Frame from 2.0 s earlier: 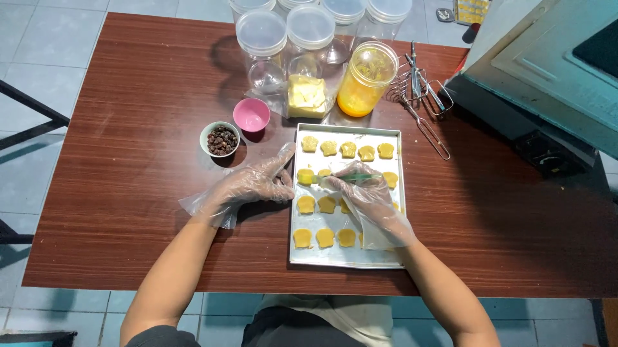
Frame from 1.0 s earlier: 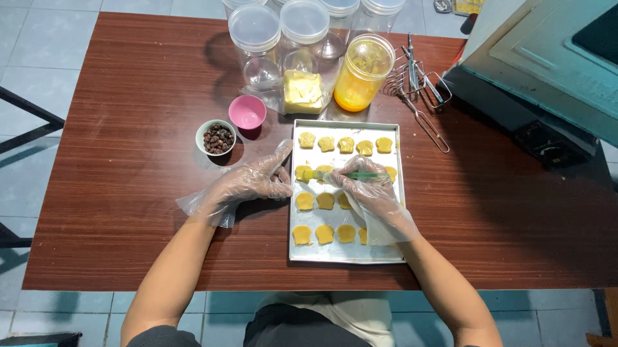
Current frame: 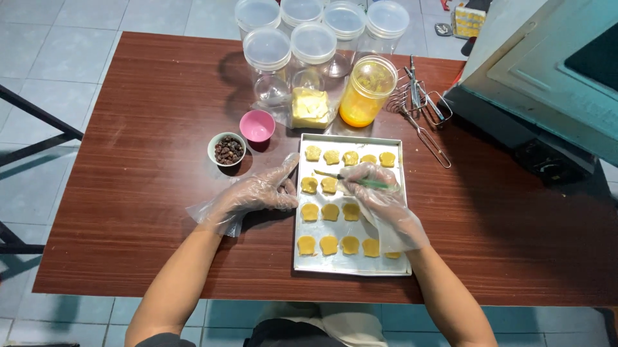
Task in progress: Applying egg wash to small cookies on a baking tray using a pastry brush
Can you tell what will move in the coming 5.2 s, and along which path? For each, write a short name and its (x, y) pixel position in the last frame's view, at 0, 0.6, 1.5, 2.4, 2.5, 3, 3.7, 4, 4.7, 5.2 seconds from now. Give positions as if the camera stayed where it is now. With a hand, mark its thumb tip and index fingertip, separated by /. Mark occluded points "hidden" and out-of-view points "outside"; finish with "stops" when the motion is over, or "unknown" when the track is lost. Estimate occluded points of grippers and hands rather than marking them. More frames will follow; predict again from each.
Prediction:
green-handled pastry brush: (351, 180) (346, 200) (351, 187) (352, 179) (354, 179) (343, 203) (335, 208) (347, 180) (337, 204) (338, 199)
left hand: (296, 203)/(301, 156) (296, 205)/(301, 155) (296, 207)/(304, 156) (295, 201)/(300, 152) (303, 191)/(295, 153) (293, 204)/(302, 154) stops
right hand: (335, 183)/(338, 177) (339, 203)/(332, 193) (335, 186)/(343, 183) (332, 176)/(340, 174) (338, 173)/(342, 172) (332, 203)/(324, 203) (329, 204)/(321, 196) (333, 178)/(332, 176) (328, 203)/(319, 204) (327, 203)/(319, 205)

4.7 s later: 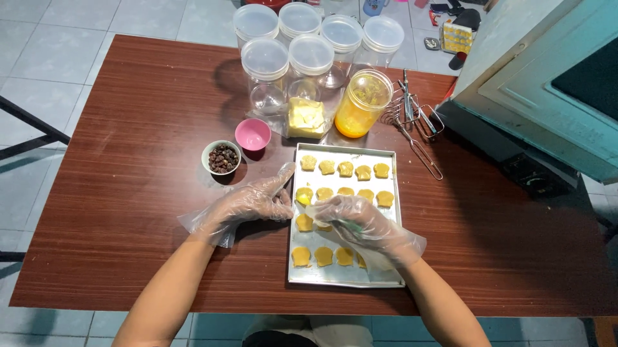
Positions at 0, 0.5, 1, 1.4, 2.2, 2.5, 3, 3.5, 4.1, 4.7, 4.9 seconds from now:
green-handled pastry brush: (333, 217) (334, 212) (349, 193) (331, 220) (338, 211) (336, 216) (336, 213) (337, 210) (348, 195) (340, 198) (340, 200)
right hand: (324, 216)/(315, 217) (323, 216)/(315, 217) (334, 191)/(333, 189) (318, 225)/(314, 217) (330, 218)/(321, 214) (329, 223)/(321, 219) (328, 214)/(323, 213) (326, 210)/(319, 209) (334, 196)/(333, 193) (331, 198)/(328, 193) (327, 204)/(322, 200)

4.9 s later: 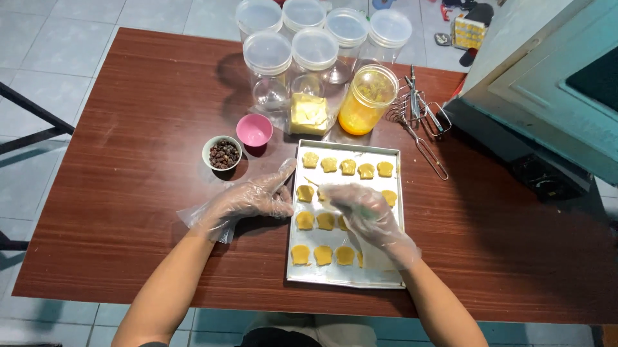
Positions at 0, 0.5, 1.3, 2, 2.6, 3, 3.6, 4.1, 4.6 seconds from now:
green-handled pastry brush: (340, 200) (346, 192) (345, 188) (339, 194) (351, 187) (336, 208) (333, 216) (341, 202) (349, 191)
right hand: (327, 204)/(322, 200) (331, 190)/(329, 186) (333, 194)/(330, 190) (331, 196)/(325, 194) (337, 187)/(332, 182) (329, 211)/(322, 211) (323, 221)/(320, 224) (331, 206)/(325, 206) (329, 185)/(328, 179)

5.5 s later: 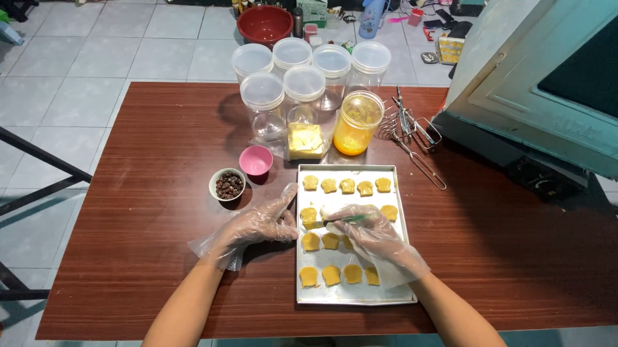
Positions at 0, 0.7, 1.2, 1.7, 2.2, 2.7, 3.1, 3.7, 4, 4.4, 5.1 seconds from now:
green-handled pastry brush: (338, 221) (337, 227) (349, 209) (348, 208) (347, 215) (342, 223) (339, 225) (342, 224) (343, 214) (338, 226) (347, 220)
right hand: (326, 226)/(321, 223) (331, 231)/(323, 231) (338, 212)/(330, 205) (338, 212)/(332, 207) (333, 221)/(328, 217) (328, 228)/(322, 222) (333, 236)/(325, 230) (329, 228)/(325, 226) (333, 219)/(329, 214) (326, 230)/(321, 223) (331, 225)/(326, 221)

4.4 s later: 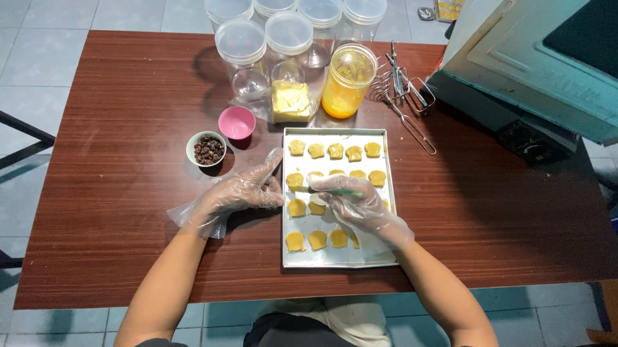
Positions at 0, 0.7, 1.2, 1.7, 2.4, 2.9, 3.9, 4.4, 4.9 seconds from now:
green-handled pastry brush: (326, 191) (336, 185) (330, 195) (329, 197) (325, 193) (327, 194) (335, 183) (337, 179) (329, 190)
left hand: (281, 203)/(284, 150) (284, 196)/(285, 162) (286, 207)/(283, 165) (285, 210)/(282, 154) (286, 191)/(278, 159) (285, 207)/(283, 157) (283, 208)/(284, 158) (282, 207)/(282, 158) (285, 200)/(279, 161)
right hand: (313, 195)/(309, 188) (319, 190)/(314, 185) (316, 199)/(311, 193) (315, 200)/(310, 193) (314, 198)/(309, 191) (316, 198)/(311, 191) (323, 187)/(319, 184) (326, 180)/(321, 176) (316, 195)/(313, 189)

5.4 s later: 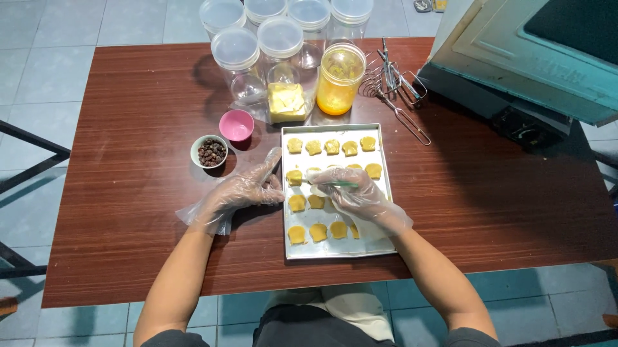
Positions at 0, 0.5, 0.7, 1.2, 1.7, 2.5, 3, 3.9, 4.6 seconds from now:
green-handled pastry brush: (326, 183) (332, 180) (325, 186) (327, 185) (330, 182) (325, 186) (325, 188) (325, 191) (344, 165)
right hand: (312, 187)/(307, 183) (319, 183)/(315, 180) (314, 191)/(309, 186) (313, 189)/(309, 184) (317, 187)/(312, 185) (313, 187)/(307, 184) (315, 192)/(310, 189) (315, 192)/(309, 188) (341, 171)/(335, 166)

